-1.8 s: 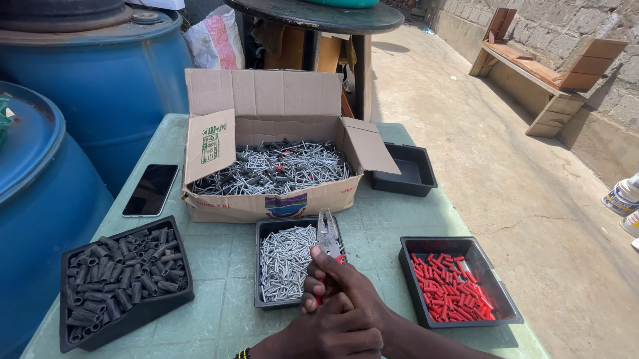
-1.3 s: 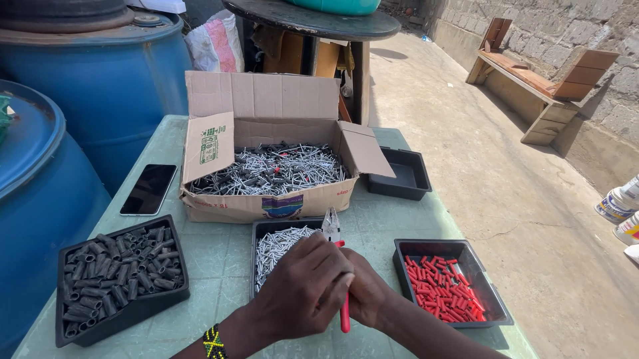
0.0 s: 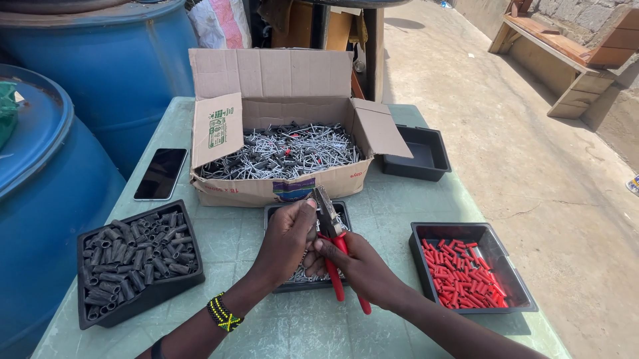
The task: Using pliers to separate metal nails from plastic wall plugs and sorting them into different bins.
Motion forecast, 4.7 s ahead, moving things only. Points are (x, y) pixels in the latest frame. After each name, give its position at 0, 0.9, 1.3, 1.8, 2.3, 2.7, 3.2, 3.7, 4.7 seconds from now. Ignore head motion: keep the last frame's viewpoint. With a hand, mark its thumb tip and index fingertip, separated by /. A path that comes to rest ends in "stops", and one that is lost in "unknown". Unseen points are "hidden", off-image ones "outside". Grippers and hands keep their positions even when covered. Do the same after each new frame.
red-handled pliers: (334, 241) (379, 209) (374, 208) (358, 222) (351, 225) (349, 227) (353, 228) (325, 261) (324, 266)
silver metal nail: hidden hidden hidden hidden hidden hidden hidden (295, 235) (301, 249)
left hand: (315, 202)/(308, 232) (271, 151)/(280, 146) (258, 158)/(273, 145) (259, 151)/(269, 146) (257, 142)/(265, 132) (288, 112)/(291, 107) (369, 153)/(359, 156) (284, 249)/(285, 249) (292, 250)/(288, 254)
right hand: (317, 240)/(304, 251) (366, 201)/(335, 208) (362, 204)/(334, 216) (344, 216)/(320, 229) (336, 221)/(316, 236) (334, 222)/(315, 236) (339, 216)/(315, 227) (312, 256)/(290, 268) (308, 260)/(293, 280)

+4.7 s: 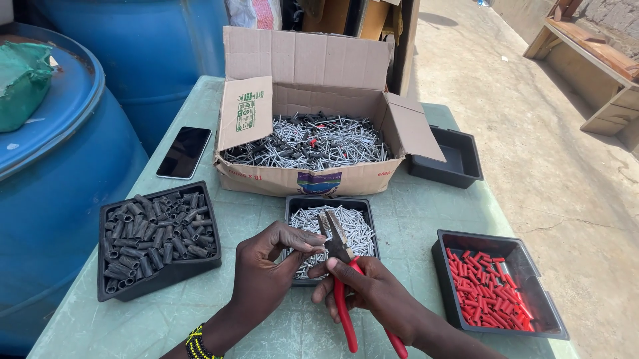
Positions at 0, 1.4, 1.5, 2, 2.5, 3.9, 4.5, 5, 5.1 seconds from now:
red-handled pliers: (344, 266) (373, 243) (368, 248) (343, 258) (340, 255) (340, 258) (335, 257) stops
silver metal nail: (323, 246) (355, 204) (350, 206) (326, 220) hidden hidden (323, 226) (318, 222) (320, 221)
left hand: (312, 246)/(309, 250) (410, 322)/(420, 316) (374, 253)/(391, 231) (305, 229)/(315, 225) (329, 241)/(319, 217) (373, 320)/(385, 325) (311, 225)/(309, 236) (321, 235)/(312, 223) (323, 239)/(314, 221)
right hand: (329, 258)/(310, 277) (348, 236)/(357, 256) (350, 240)/(345, 251) (328, 248)/(315, 272) (325, 252)/(311, 264) (320, 250)/(342, 277) (318, 250)/(308, 278) (321, 252)/(297, 261) (322, 251)/(298, 259)

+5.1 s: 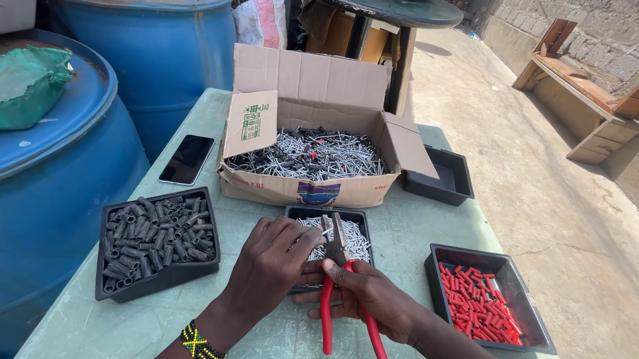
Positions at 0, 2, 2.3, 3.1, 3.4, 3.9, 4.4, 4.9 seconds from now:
red-handled pliers: (337, 265) (348, 259) (356, 249) (348, 250) (347, 250) (339, 252) (342, 253) (350, 251)
silver metal nail: (324, 231) (337, 228) (337, 225) (334, 216) stops
left hand: (327, 249)/(319, 231) (366, 333)/(391, 335) (362, 238)/(349, 225) (334, 199)/(318, 225) (333, 199)/(312, 225) (325, 198)/(307, 225) (323, 193)/(314, 227) (330, 197)/(317, 229)
right hand: (325, 261)/(300, 269) (322, 249)/(341, 280) (344, 247)/(339, 262) (331, 245)/(308, 251) (329, 247)/(320, 270) (323, 250)/(304, 261) (324, 250)/(307, 256) (329, 250)/(320, 270)

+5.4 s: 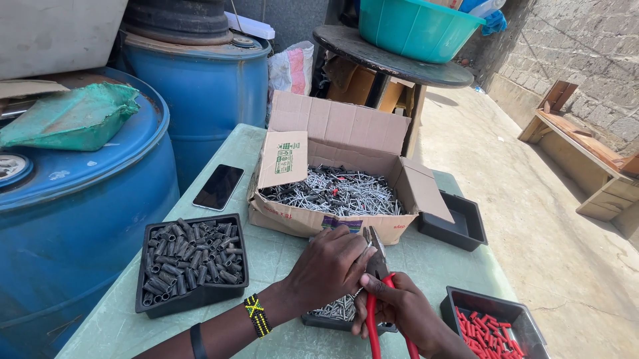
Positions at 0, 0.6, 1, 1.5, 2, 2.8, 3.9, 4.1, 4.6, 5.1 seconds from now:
red-handled pliers: (378, 278) (386, 276) (384, 279) (387, 282) (388, 281) (395, 281) (402, 272) (406, 271) (400, 275) (408, 270)
silver metal nail: (368, 245) (370, 235) (366, 222) (365, 232) (366, 233) (369, 234) hidden hidden hidden hidden
left hand: (370, 250)/(356, 258) (366, 233)/(357, 250) (353, 223)/(355, 229) (334, 231)/(353, 231) (359, 242)/(364, 230) (365, 236)/(352, 246) (352, 255)/(352, 252) (350, 261)/(354, 257) (366, 266)/(380, 247) (323, 234)/(349, 216)
right hand: (360, 277)/(358, 302) (366, 273)/(370, 294) (370, 272)/(348, 279) (373, 276)/(353, 280) (368, 278)/(365, 303) (370, 280)/(383, 312) (423, 291)/(405, 233) (431, 289)/(409, 230) (423, 290)/(398, 235) (433, 291)/(404, 233)

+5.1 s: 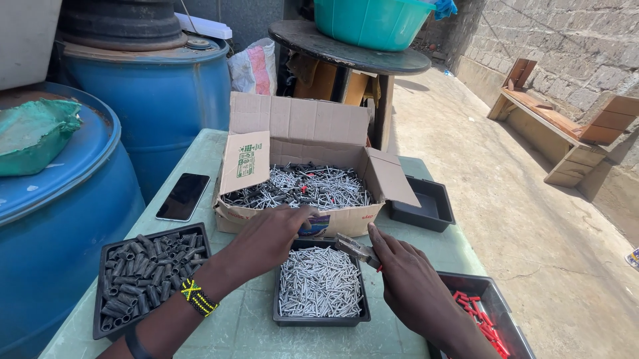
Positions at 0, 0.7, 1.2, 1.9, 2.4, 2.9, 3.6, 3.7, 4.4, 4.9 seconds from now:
red-handled pliers: (373, 261) (388, 259) (387, 268) (383, 276) (380, 276) (369, 267) (365, 260) (366, 260) (370, 262) (344, 276)
silver metal nail: hidden hidden hidden hidden hidden (340, 183) (349, 227) (350, 228) (353, 235) (341, 255)
left hand: (289, 234)/(313, 214) (312, 178)/(319, 182) (321, 180)/(320, 178) (324, 177)/(322, 180) (322, 161)/(318, 161) (330, 187)/(323, 186) (336, 236)/(332, 230) (335, 238)/(332, 232) (391, 344)/(394, 346) (381, 350)/(395, 340)
right hand: (399, 279)/(367, 226) (408, 274)/(378, 231) (407, 281)/(371, 239) (404, 289)/(364, 249) (395, 288)/(360, 253) (355, 267)/(332, 254) (355, 258)/(334, 248) (356, 260)/(334, 246) (354, 257)/(330, 251) (329, 274)/(326, 287)

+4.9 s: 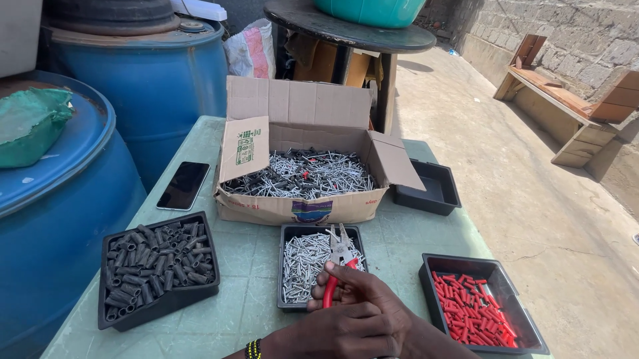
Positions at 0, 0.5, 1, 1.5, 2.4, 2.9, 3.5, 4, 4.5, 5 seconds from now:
silver metal nail: (338, 246) (335, 251) (331, 240) (326, 228) (331, 228) hidden hidden hidden (330, 231) (334, 237)
left hand: (381, 341)/(396, 330) (381, 319)/(375, 316) (332, 231)/(322, 238) (320, 228)/(311, 238) (314, 225)/(325, 221) (319, 233)/(326, 230) (320, 243)/(325, 227) (334, 253)/(326, 227) (383, 338)/(394, 336) (377, 351)/(393, 352)
right hand: (326, 266)/(323, 279) (326, 267)/(336, 291) (326, 263)/(322, 284) (325, 262)/(305, 271) (331, 284)/(316, 257) (328, 278)/(326, 265) (330, 265)/(321, 257) (333, 262)/(326, 263) (334, 265)/(317, 254) (330, 266)/(310, 254)

